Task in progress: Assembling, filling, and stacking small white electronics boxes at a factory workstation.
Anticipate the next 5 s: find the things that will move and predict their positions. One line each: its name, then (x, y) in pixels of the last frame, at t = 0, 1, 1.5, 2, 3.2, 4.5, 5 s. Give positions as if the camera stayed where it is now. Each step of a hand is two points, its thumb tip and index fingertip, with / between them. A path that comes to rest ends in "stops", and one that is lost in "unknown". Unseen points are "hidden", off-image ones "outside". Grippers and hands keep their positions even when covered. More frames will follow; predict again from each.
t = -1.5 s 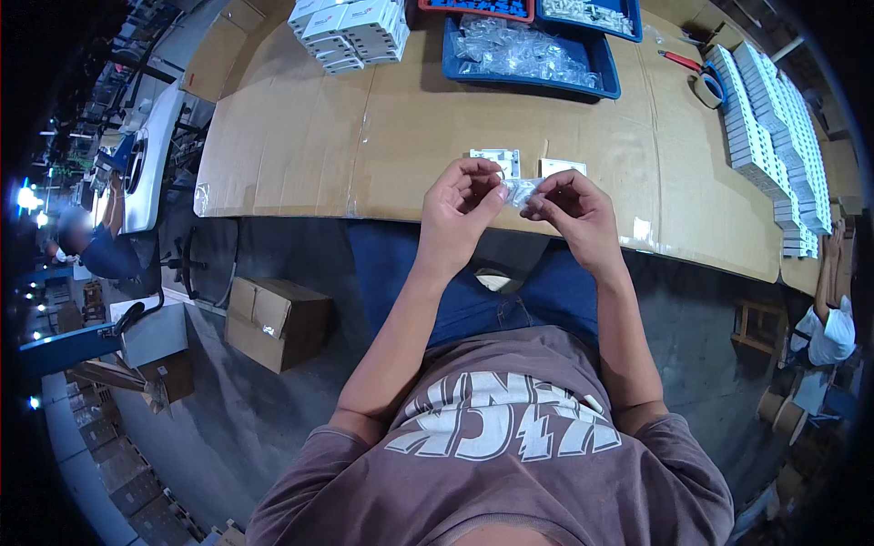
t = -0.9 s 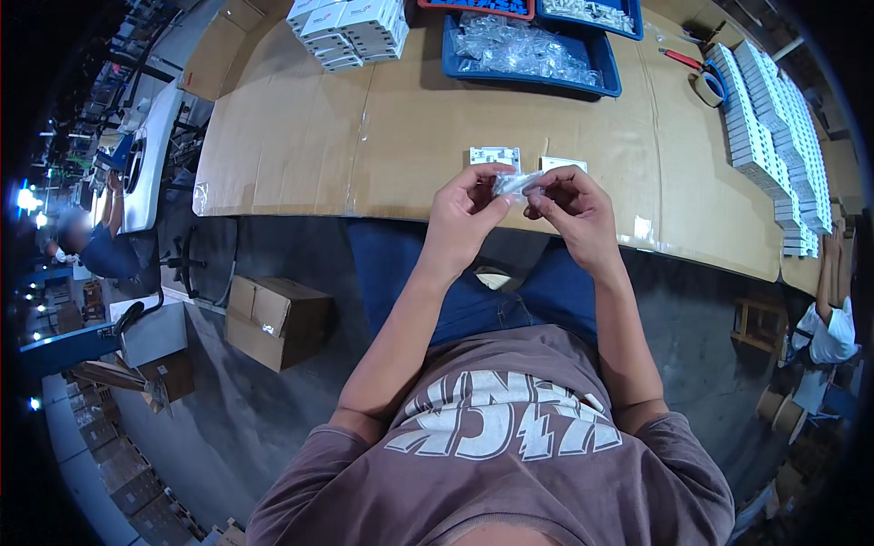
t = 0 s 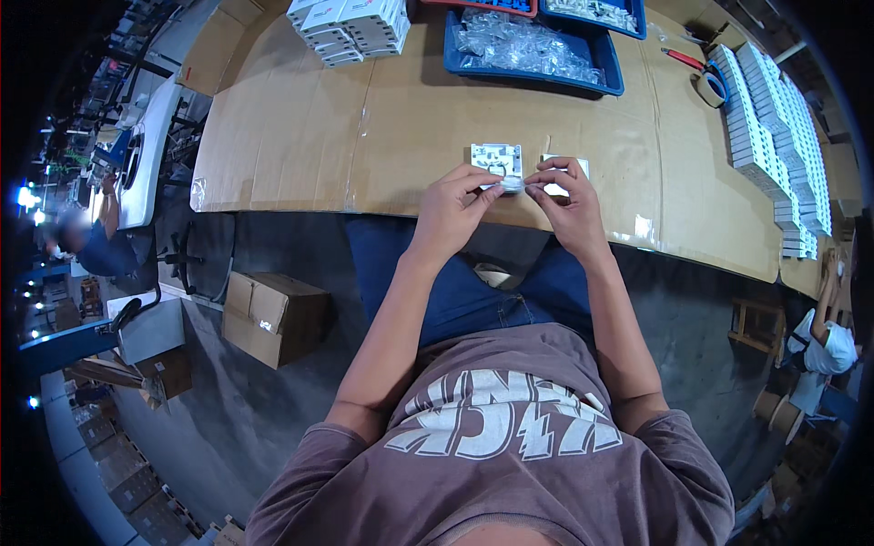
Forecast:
small blue connector: hidden hidden hidden hidden hidden (585, 54) (551, 115)
left hand: (497, 192)/(499, 176) (486, 195)/(483, 178) (484, 204)/(488, 176) (493, 194)/(482, 134) (507, 204)/(488, 148) (501, 197)/(482, 142) (502, 192)/(484, 136)
right hand: (534, 188)/(531, 174) (515, 184)/(520, 182) (526, 183)/(521, 180) (559, 167)/(553, 159) outside (607, 48)/(590, 47) (566, 108)/(558, 114)

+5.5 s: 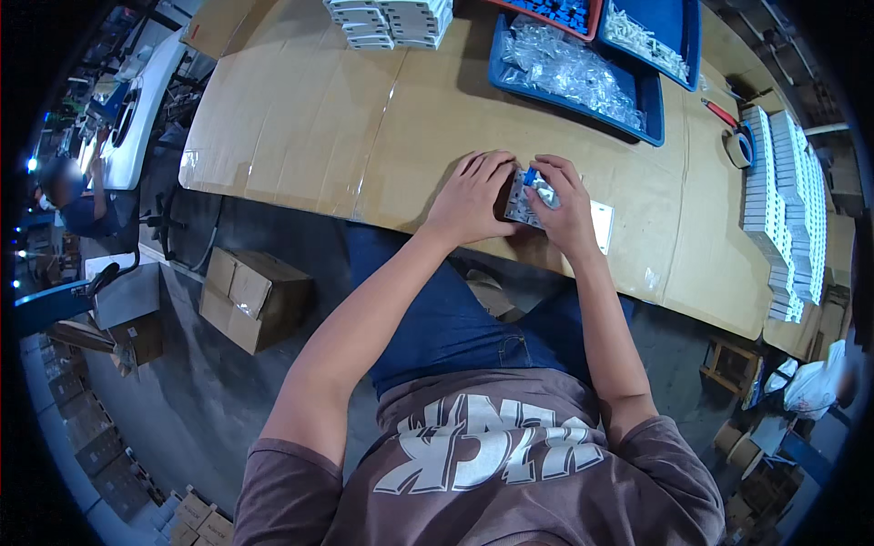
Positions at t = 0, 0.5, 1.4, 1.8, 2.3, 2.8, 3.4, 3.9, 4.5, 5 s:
small clear plastic parts bag: (520, 206) (520, 206) (520, 206) (531, 201) (521, 225) (528, 235) (532, 245) (530, 250) (527, 257) (538, 255)
white plastic box housing: (524, 199) (524, 199) (528, 195) (532, 192) (523, 219) (531, 229) (538, 239) (531, 257) (536, 257) (544, 256)
flat white square cover: (598, 227) (598, 227) (598, 227) (585, 220) (612, 232) (623, 243) (597, 259) (555, 260) (581, 261) (582, 248)
small blue connector: (530, 176) (522, 177) (519, 175) (517, 168) (540, 200) (552, 229) hidden hidden (556, 277) (567, 270)
left hand: (512, 224)/(514, 167) (513, 224)/(516, 163) (517, 220)/(517, 164) (519, 214)/(513, 157) (479, 199)/(520, 179) (492, 199)/(543, 204) (512, 214)/(547, 204) (496, 202)/(544, 202) (500, 209)/(554, 215) (505, 211)/(562, 227)
right hand: (534, 191)/(534, 165) (531, 190)/(531, 173) (536, 198)/(537, 176) (580, 233)/(609, 231) (613, 224)/(622, 215) (650, 230)/(614, 200) (566, 274)/(595, 222) (541, 296)/(556, 229) (570, 282)/(574, 210) (586, 232)/(553, 201)

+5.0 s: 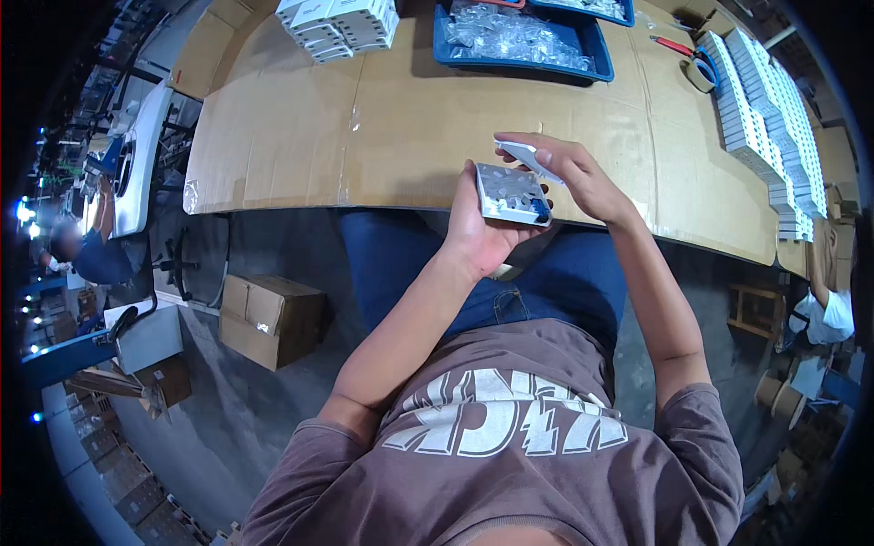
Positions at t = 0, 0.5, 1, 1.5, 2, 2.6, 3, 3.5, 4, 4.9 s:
white plastic box housing: (512, 195) (510, 198) (506, 207) (507, 213) (518, 222) (508, 224) (504, 213) (522, 197) (521, 198) (516, 190)
flat white square cover: (529, 161) (503, 165) (496, 184) (497, 193) (509, 202) (511, 214) (506, 204) (519, 172) (520, 180) (522, 194)
left hand: (467, 164)/(527, 169) (466, 166)/(516, 163) (476, 175)/(518, 170) (483, 183)/(522, 181) (496, 188)/(532, 190) (495, 191)/(525, 196) (483, 181)/(521, 185) (510, 203)/(513, 180) (520, 221)/(527, 176) (523, 218)/(517, 164)
right hand: (539, 156)/(503, 139) (518, 175)/(488, 156) (503, 192)/(489, 178) (505, 199)/(491, 189) (516, 205)/(502, 194) (512, 222)/(501, 195) (511, 219)/(495, 186) (543, 199)/(537, 184) (546, 205)/(539, 175) (520, 223)/(524, 183)

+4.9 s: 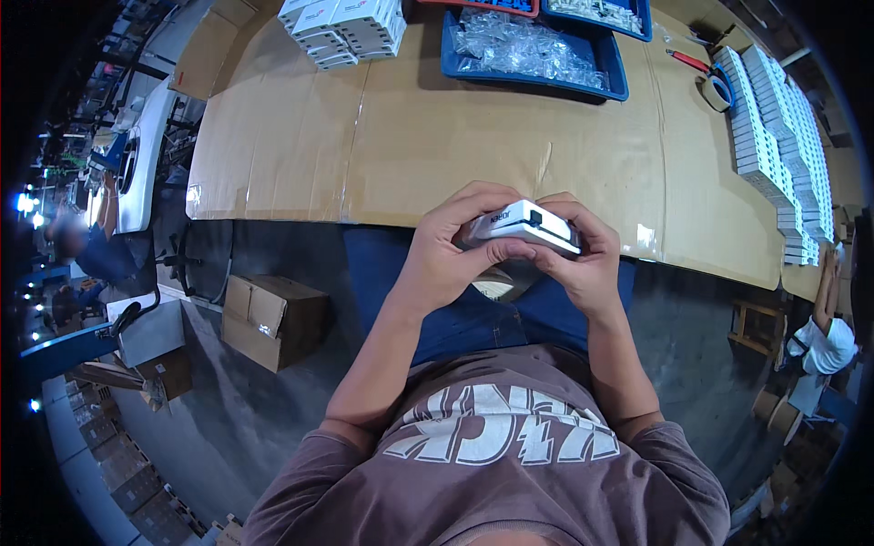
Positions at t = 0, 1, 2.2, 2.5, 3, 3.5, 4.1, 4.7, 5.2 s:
white plastic box housing: (520, 227) (529, 254) (529, 224) (524, 212) (545, 200) (608, 208) (784, 201) (793, 177) (787, 186)
flat white square cover: (526, 236) (529, 267) hidden hidden (550, 204) (615, 213) hidden hidden hidden
left hand: (526, 257)/(523, 200) (515, 285)/(516, 237) (504, 255)/(514, 190) (499, 220)/(546, 241) (537, 222)/(519, 197) (517, 216)/(486, 233) (505, 204)/(505, 177) (507, 197)/(506, 177) (495, 199)/(506, 187)
right hand: (522, 260)/(530, 219) (531, 284)/(536, 237) (554, 232)/(559, 198) (555, 201)/(558, 190) (528, 233)/(572, 171) (593, 240)/(638, 173) (772, 192)/(791, 203) (784, 160)/(800, 179) (781, 175)/(796, 185)

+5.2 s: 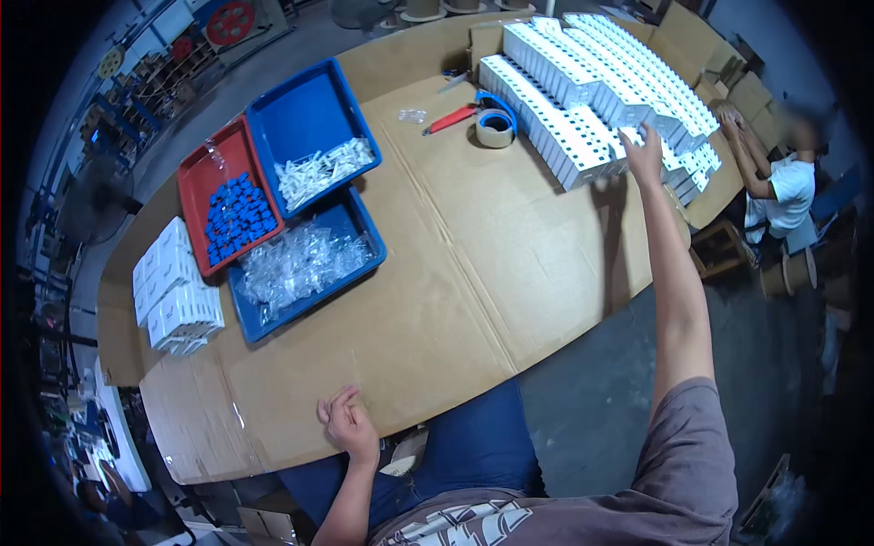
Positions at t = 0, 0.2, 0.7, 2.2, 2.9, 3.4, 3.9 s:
white plastic box with logo: hidden hidden hidden hidden hidden (152, 219) (101, 307)
left hand: (349, 404)/(351, 391) (356, 393)/(350, 383) (263, 388)/(254, 381) (252, 385)/(235, 375) unknown
right hand: (619, 132)/(641, 123) (614, 169)/(626, 153) (439, 326)/(432, 313) (187, 244)/(189, 239) (185, 245)/(186, 240) (160, 213)/(152, 208) (115, 309)/(96, 290)

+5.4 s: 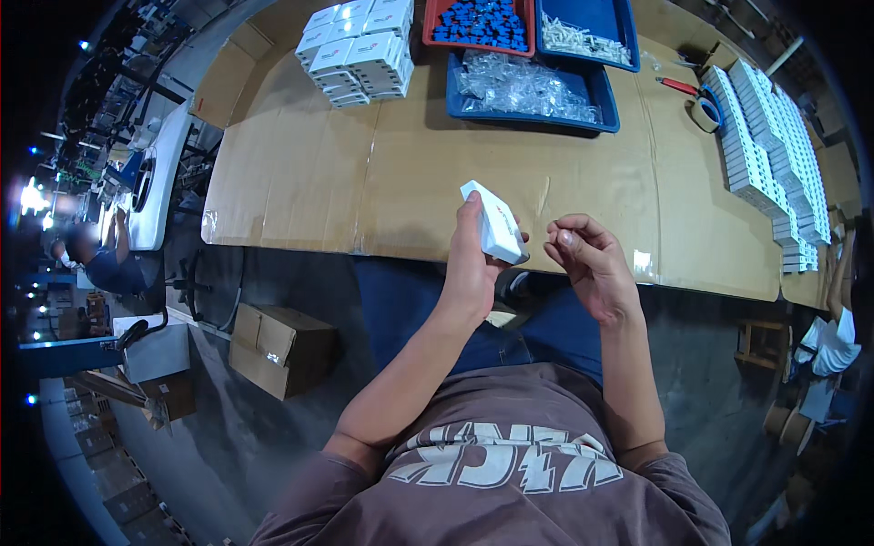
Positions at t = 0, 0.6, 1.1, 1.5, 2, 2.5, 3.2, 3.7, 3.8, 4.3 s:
white plastic box with logo: (494, 222) (505, 227) (507, 230) (510, 230) (522, 235) (534, 244) (531, 243) (516, 231) (513, 230) (501, 235)
left hand: (470, 197)/(499, 203) (479, 193)/(511, 207) (482, 196)/(514, 212) (483, 196)/(517, 207) (500, 209)/(525, 217) (519, 226)/(544, 232) (521, 228)/(546, 231) (511, 229)/(506, 199) (512, 233)/(503, 200) (502, 245)/(494, 208)
right hand: (564, 233)/(561, 223) (564, 232)/(559, 221) (558, 232)/(558, 223) (563, 230)/(560, 219) (516, 271)/(526, 207) (526, 274)/(537, 210) (541, 273)/(537, 215) (523, 259)/(529, 214) (518, 264)/(526, 217) (512, 269)/(510, 226)

